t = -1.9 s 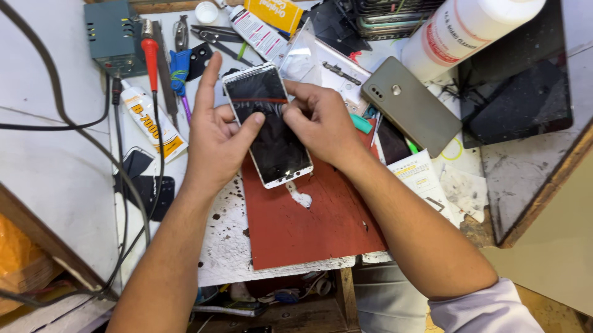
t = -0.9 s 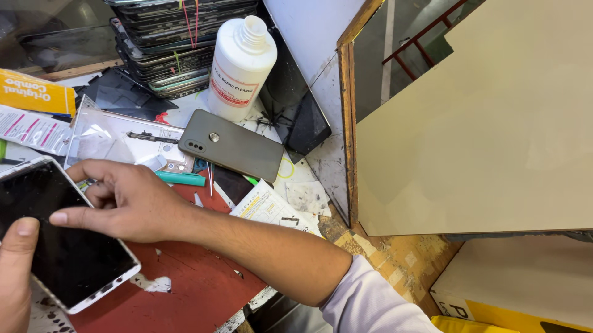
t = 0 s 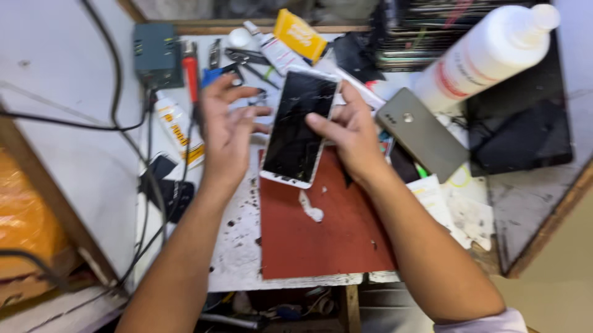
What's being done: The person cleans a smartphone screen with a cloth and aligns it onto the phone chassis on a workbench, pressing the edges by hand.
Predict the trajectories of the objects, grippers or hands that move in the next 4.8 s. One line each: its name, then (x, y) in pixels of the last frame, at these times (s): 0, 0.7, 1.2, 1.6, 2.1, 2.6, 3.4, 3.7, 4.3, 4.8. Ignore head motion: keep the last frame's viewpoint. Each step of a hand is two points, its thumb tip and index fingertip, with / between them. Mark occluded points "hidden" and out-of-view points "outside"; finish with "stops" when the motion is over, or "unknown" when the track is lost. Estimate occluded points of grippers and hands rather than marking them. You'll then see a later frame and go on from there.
white-framed smartphone with black screen: (299, 127) (296, 110) (242, 97) (229, 98) (227, 97) (229, 98) (228, 99) (225, 97) (233, 102) (236, 103)
left hand: (252, 111)/(235, 78) (246, 107)/(260, 107) (268, 131)/(252, 94) (266, 132)/(251, 107) (262, 128)/(240, 102) (266, 132)/(249, 106) (264, 131)/(250, 108) (262, 129)/(245, 107) (268, 133)/(253, 107) (269, 133)/(251, 105)
right hand: (313, 120)/(319, 85) (309, 98)/(316, 65) (308, 101)/(292, 100) (290, 124)/(289, 122) (297, 113)/(293, 119) (289, 123)/(287, 130) (295, 122)/(286, 124) (296, 120)/(286, 117) (290, 117)/(299, 129) (308, 107)/(303, 107)

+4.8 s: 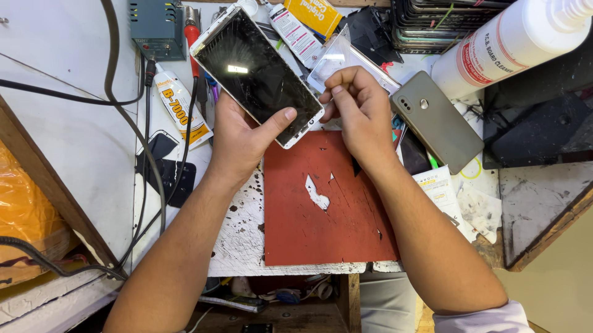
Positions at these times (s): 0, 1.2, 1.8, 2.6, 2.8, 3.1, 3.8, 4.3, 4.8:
white-framed smartphone with black screen: (258, 77) (273, 90) (287, 103) (292, 103) (285, 98) (291, 102) (306, 116) (311, 125) (303, 132)
left hand: (292, 112)/(275, 80) (301, 125)/(287, 89) (309, 144)/(306, 108) (306, 137)/(300, 94) (291, 129)/(294, 87) (291, 136)/(298, 94) (301, 151)/(309, 101) (307, 159)/(314, 114) (310, 128)/(308, 110)
right hand: (334, 85)/(328, 85) (316, 101)/(307, 98) (317, 95)/(315, 107) (342, 85)/(338, 63) (319, 106)/(297, 73) (343, 107)/(323, 64) (341, 87)/(331, 53) (344, 75)/(335, 67) (336, 82)/(330, 81)

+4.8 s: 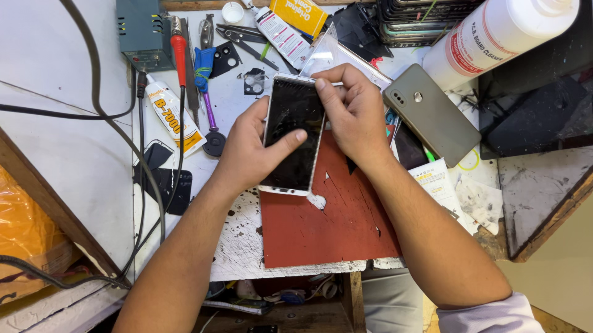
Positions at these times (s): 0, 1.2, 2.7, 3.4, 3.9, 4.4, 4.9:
white-framed smartphone with black screen: (293, 135) (282, 130) (289, 124) (293, 123) (295, 124) (307, 128) (295, 129)
left hand: (299, 132)/(296, 113) (275, 113)/(272, 92) (258, 95)/(269, 93) (287, 105)/(286, 92) (290, 115)/(286, 92) (292, 114)/(296, 93) (282, 106)/(285, 91)
right hand: (322, 84)/(316, 84) (346, 73)/(332, 83) (296, 115)/(300, 49) (303, 116)/(308, 52) (307, 117)/(307, 50) (312, 97)/(310, 58) (303, 112)/(301, 55)

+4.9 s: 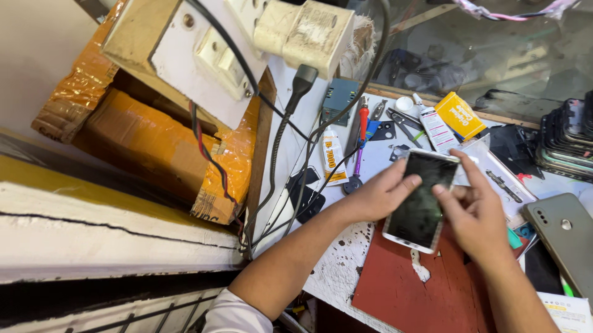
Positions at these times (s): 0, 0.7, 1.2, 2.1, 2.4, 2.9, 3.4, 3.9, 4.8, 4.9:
white-framed smartphone with black screen: (422, 201) (431, 205) (428, 201) (413, 193) (426, 197) (430, 194) (419, 195) (419, 182) (425, 178) (419, 178)
left hand: (420, 180)/(424, 170) (423, 191)/(429, 179) (420, 190)/(428, 176) (410, 168)/(414, 166) (415, 186)/(425, 172) (417, 184)/(427, 171) (421, 186)/(426, 168) (388, 150)/(383, 138) (423, 195)/(425, 167) (418, 192)/(420, 164)
right hand: (436, 191)/(451, 150) (444, 184)/(455, 152) (440, 179)/(452, 149) (423, 197)/(451, 149) (433, 195)/(459, 151) (441, 193)/(463, 159) (427, 200)/(451, 159) (428, 183)/(455, 147) (437, 180)/(471, 141) (414, 194)/(456, 146)

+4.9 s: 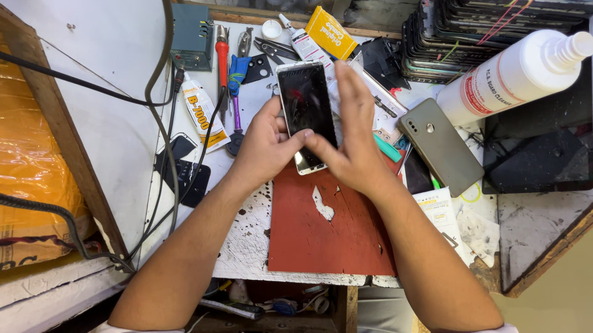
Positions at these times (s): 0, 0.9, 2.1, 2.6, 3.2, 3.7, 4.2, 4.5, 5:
white-framed smartphone with black screen: (309, 117) (319, 124) (312, 140) (315, 139) (313, 142) stops
left hand: (311, 133)/(306, 100) (312, 130)/(317, 107) (299, 134)/(313, 124) (297, 139)/(315, 125) (297, 137)/(309, 133) stops
right hand: (304, 140)/(335, 72) (336, 112)/(364, 62) (315, 139)/(332, 81) stops

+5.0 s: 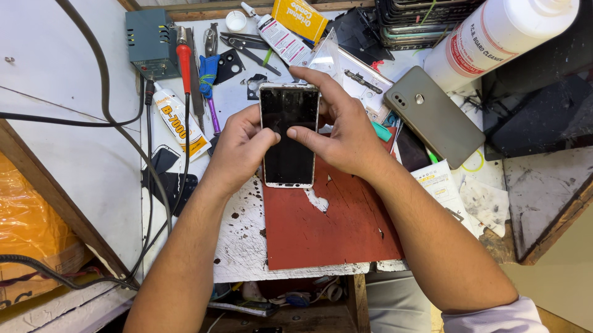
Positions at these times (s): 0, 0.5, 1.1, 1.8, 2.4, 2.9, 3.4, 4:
left hand: (276, 132)/(287, 125) (274, 130)/(285, 126) (271, 128)/(284, 116) (269, 130)/(281, 121) (269, 129)/(281, 119) (269, 129)/(282, 118) (270, 129)/(281, 115) (270, 129)/(283, 112)
right hand: (291, 135)/(294, 70) (289, 137)/(289, 73) (287, 143)/(287, 75) stops

